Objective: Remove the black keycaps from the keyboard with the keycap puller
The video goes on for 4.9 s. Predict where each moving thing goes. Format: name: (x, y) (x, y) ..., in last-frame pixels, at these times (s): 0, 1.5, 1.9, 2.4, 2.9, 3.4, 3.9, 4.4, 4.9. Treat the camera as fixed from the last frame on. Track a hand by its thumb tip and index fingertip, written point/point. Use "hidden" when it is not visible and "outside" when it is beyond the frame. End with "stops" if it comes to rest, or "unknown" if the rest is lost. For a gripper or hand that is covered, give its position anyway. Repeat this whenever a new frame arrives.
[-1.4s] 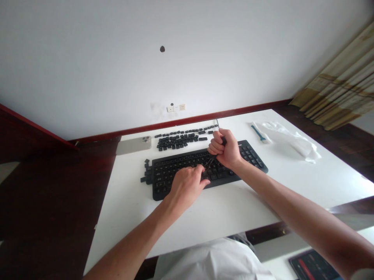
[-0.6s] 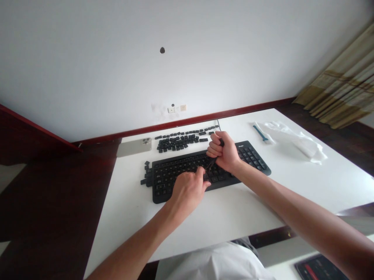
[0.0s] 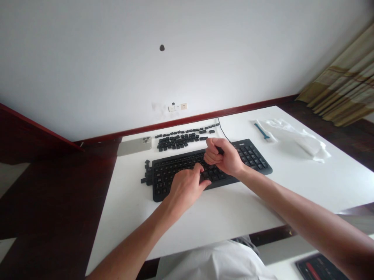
black wire keycap puller: (215, 155) (210, 170) (215, 204) (218, 211) (218, 211) (218, 213) (219, 224) (224, 217) (223, 179)
left hand: (208, 182)/(201, 171) (207, 180)/(199, 177) (201, 180)/(202, 182) (208, 177)/(214, 165) (211, 174)/(219, 161) (212, 173)/(219, 162) (213, 173)/(219, 163) (213, 174)/(216, 162) (197, 160)/(202, 155)
right hand: (210, 141)/(219, 154) (199, 177)/(210, 182) (203, 216)/(213, 210) (204, 222)/(215, 216) (201, 217)/(215, 216) (201, 221)/(215, 217) (203, 226)/(218, 225) (206, 219)/(220, 220) (208, 175)/(222, 181)

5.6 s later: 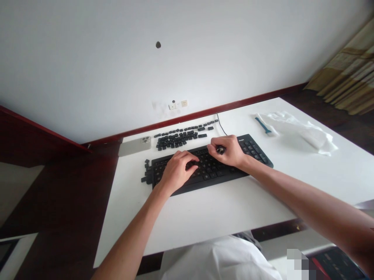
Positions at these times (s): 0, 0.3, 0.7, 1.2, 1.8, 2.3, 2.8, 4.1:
black wire keycap puller: (220, 149) (228, 141) (267, 134) (242, 125) (245, 48) (232, 70) (224, 85) (214, 145)
black keycap: (196, 163) (186, 149) (183, 135) (193, 141) (194, 142) hidden hidden hidden
left hand: (195, 164)/(198, 162) (186, 149)/(189, 146) (189, 136)/(189, 134) (190, 141)/(189, 141) (188, 141)/(189, 142) (193, 142)/(193, 143) (187, 141)/(187, 144) (213, 179)/(209, 172)
right hand: (210, 146)/(219, 154) (219, 137)/(228, 143) (262, 131)/(269, 136) (238, 122)/(242, 128) (224, 55)/(233, 66) (214, 80)/(224, 90) (206, 90)/(217, 103) (203, 132)/(219, 140)

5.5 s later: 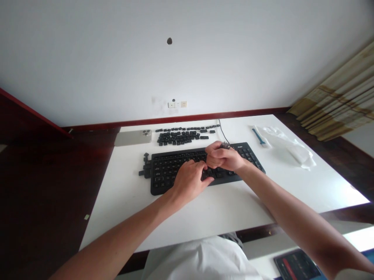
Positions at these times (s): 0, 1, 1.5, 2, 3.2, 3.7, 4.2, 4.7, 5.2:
black wire keycap puller: (217, 155) (220, 202) (225, 201) (222, 205) (235, 144) (238, 139) stops
black keycap: hidden hidden hidden hidden (200, 161) (198, 160) (188, 149) (191, 160) (191, 158)
left hand: (211, 178)/(207, 172) (211, 177)/(214, 169) (215, 177)/(223, 164) (216, 176)/(225, 164) (206, 166)/(205, 159) (202, 163)/(201, 158) (192, 151)/(193, 150) (193, 164)/(193, 162) (192, 161)/(194, 161)
right hand: (211, 155)/(223, 157) (208, 209)/(212, 211) (207, 193)/(218, 204) (208, 197)/(219, 211) (220, 141)/(233, 150) (227, 134)/(234, 143) stops

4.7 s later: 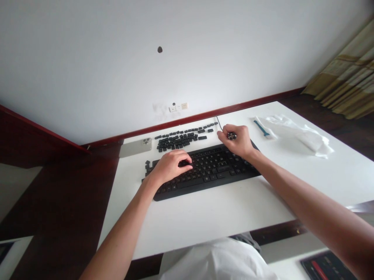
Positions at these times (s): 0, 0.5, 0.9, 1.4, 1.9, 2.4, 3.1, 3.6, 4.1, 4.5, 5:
black wire keycap puller: (231, 136) (231, 135) (229, 137) (229, 138) (227, 139) (240, 134) (223, 145) (222, 145) (222, 147) (221, 149) (218, 153)
black keycap: (189, 163) (189, 161) (189, 148) (190, 144) (190, 143) hidden hidden hidden hidden hidden hidden
left hand: (192, 167)/(191, 165) (190, 164)/(192, 164) (188, 151)/(191, 149) (192, 146)/(194, 147) (193, 144)/(193, 145) (216, 157)/(213, 153) (217, 181)/(212, 171) stops
right hand: (220, 133)/(229, 140) (220, 133)/(228, 140) (218, 134)/(227, 141) (218, 134)/(227, 141) (217, 136)/(225, 142) (225, 123)/(240, 133) (215, 129)/(223, 138) (215, 127)/(224, 139) (215, 127)/(225, 139) (210, 134)/(223, 142) (207, 151)/(221, 158)

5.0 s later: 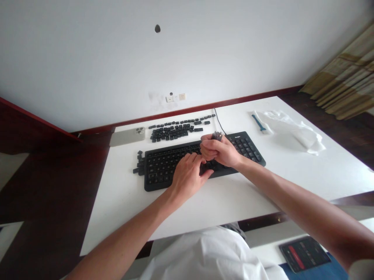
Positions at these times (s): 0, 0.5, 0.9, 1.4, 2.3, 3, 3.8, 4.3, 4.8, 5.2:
black wire keycap puller: (214, 145) (217, 177) (219, 199) (217, 199) (223, 199) (228, 203) (229, 213) (233, 159) (236, 141) (238, 132)
black keycap: hidden hidden hidden hidden hidden hidden hidden (210, 152) (201, 152) (199, 153)
left hand: (210, 171)/(206, 164) (206, 168)/(203, 174) (208, 169)/(210, 160) (216, 171)/(227, 159) (214, 168)/(228, 158) (216, 168)/(229, 159) (220, 169)/(229, 160) (210, 154)/(211, 149) (205, 159)/(203, 150) (203, 160)/(201, 151)
right hand: (202, 142)/(216, 150) (206, 189)/(214, 188) (203, 201)/(212, 205) (203, 200)/(215, 205) (209, 195)/(223, 204) (213, 197)/(219, 209) (216, 205)/(222, 219) (221, 154)/(231, 171) unknown

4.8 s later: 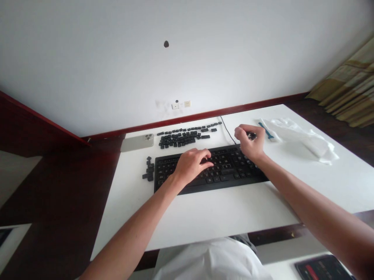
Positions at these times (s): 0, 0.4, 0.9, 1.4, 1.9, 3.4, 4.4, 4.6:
black wire keycap puller: (246, 149) (247, 140) (243, 141) (241, 143) (240, 142) (241, 145) (260, 156) (262, 158)
black keycap: (209, 159) (207, 160) (204, 162) (200, 152) (199, 143) hidden hidden hidden
left hand: (213, 166)/(211, 157) (212, 167)/(209, 158) (207, 167)/(206, 165) (200, 153)/(202, 151) (200, 144)/(200, 146) (233, 179)/(231, 171) (231, 172)/(231, 170) (231, 173)/(232, 164)

